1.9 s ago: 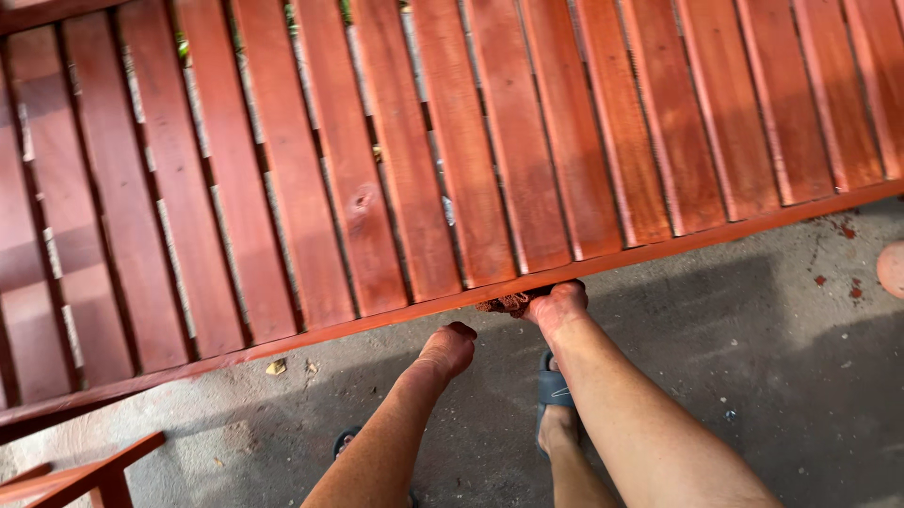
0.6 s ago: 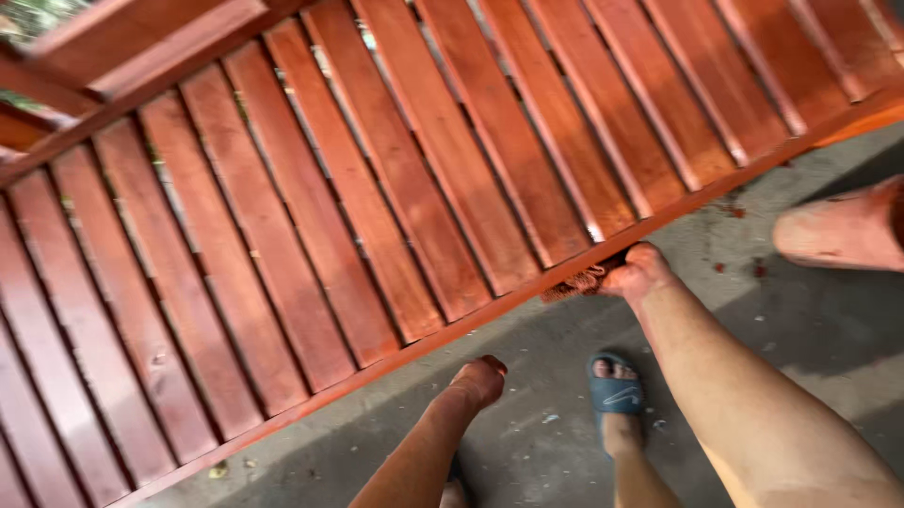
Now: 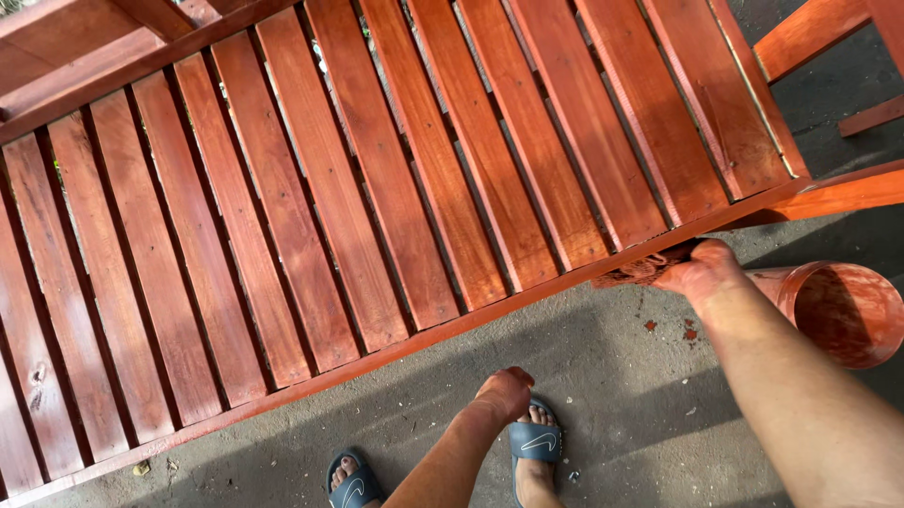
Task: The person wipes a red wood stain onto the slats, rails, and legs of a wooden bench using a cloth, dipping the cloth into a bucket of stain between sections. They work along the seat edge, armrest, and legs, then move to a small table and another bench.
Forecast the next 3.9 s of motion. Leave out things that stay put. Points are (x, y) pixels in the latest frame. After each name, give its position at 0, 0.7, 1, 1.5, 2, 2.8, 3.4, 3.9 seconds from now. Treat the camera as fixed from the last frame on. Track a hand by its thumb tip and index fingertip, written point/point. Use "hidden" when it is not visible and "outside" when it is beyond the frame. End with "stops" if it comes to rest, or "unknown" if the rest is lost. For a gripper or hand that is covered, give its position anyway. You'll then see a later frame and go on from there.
red-stained cloth: (643, 268) (717, 245) (729, 279) (689, 277) (839, 283) outside outside outside
left hand: (521, 393)/(532, 383) (522, 378)/(533, 369) (535, 386)/(550, 375) (548, 331)/(544, 312) (651, 227)/(615, 207) outside unknown
right hand: (678, 222)/(650, 214) (760, 219)/(718, 190) (809, 270)/(726, 235) (762, 259)/(701, 220) outside outside outside outside

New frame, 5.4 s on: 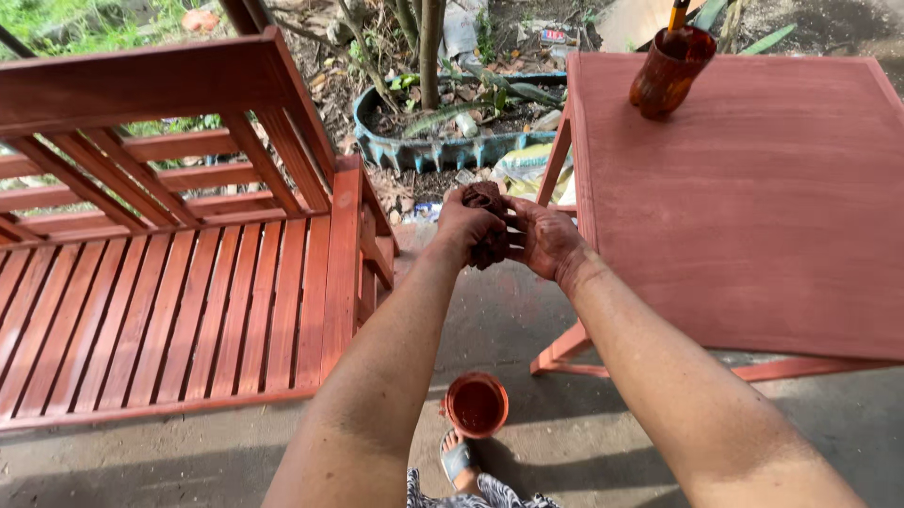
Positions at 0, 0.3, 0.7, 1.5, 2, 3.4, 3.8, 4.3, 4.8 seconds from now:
red-stained cloth: (486, 223) (475, 204) (454, 195) (361, 245) (363, 255) (431, 204) (507, 205) (531, 210) (618, 146)
cut plastic bottle with paintbrush: (670, 73) (670, 73) (670, 73) (670, 73) (670, 73) (670, 73) (670, 73) (736, 133) (753, 108)
left hand: (500, 226)/(475, 190) (489, 203)/(464, 175) (465, 188)/(430, 173) (376, 233)/(344, 232) (380, 249)/(345, 246) (445, 196)/(416, 193) (517, 201)/(486, 189) (546, 200)/(514, 190) (639, 130)/(600, 130)
right hand: (518, 200)/(491, 199) (501, 170)/(478, 176) (473, 158)/(452, 169) (381, 222)/(373, 228) (384, 227)/(370, 239) (459, 190)/(445, 192) (577, 160)/(578, 109) (665, 133)/(661, 117) (698, 151)/(722, 120)

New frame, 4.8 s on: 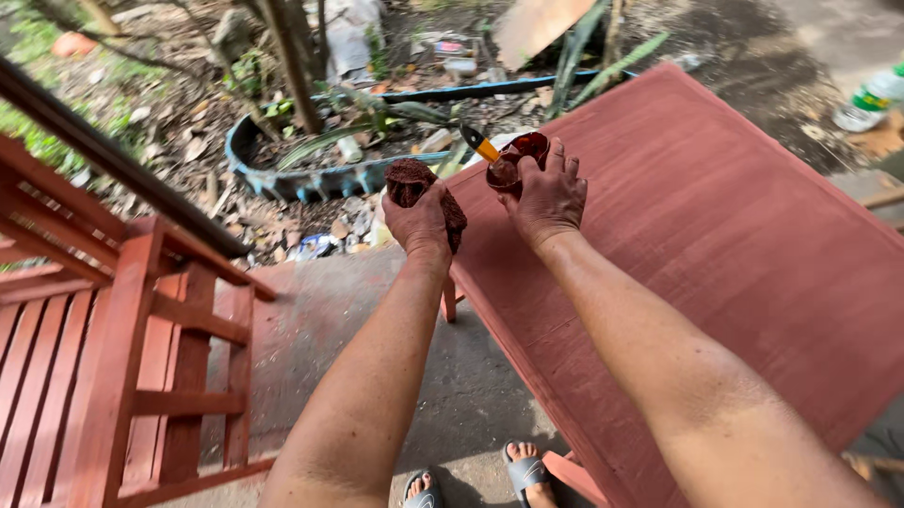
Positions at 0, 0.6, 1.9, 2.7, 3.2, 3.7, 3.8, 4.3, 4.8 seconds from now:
red-stained cloth: (424, 198) (499, 180) (422, 106) (389, 61) (390, 59) (412, 68) (417, 61) (385, 48) (258, 157)
cut plastic bottle with paintbrush: (520, 165) (711, 223) (760, 245) (740, 201) (737, 198) (734, 195) hidden hidden hidden
left hand: (439, 181)/(405, 180) (513, 159)/(483, 153) (436, 93)/(413, 92) (401, 41)/(365, 41) (399, 37)/(373, 44) (393, 27)/(394, 45) (399, 19)/(403, 36) (376, 21)/(377, 17) (242, 154)/(231, 140)
right hand: (505, 199)/(523, 165) (687, 222)/(724, 230) (695, 237)/(751, 204) (731, 218)/(744, 220) unknown

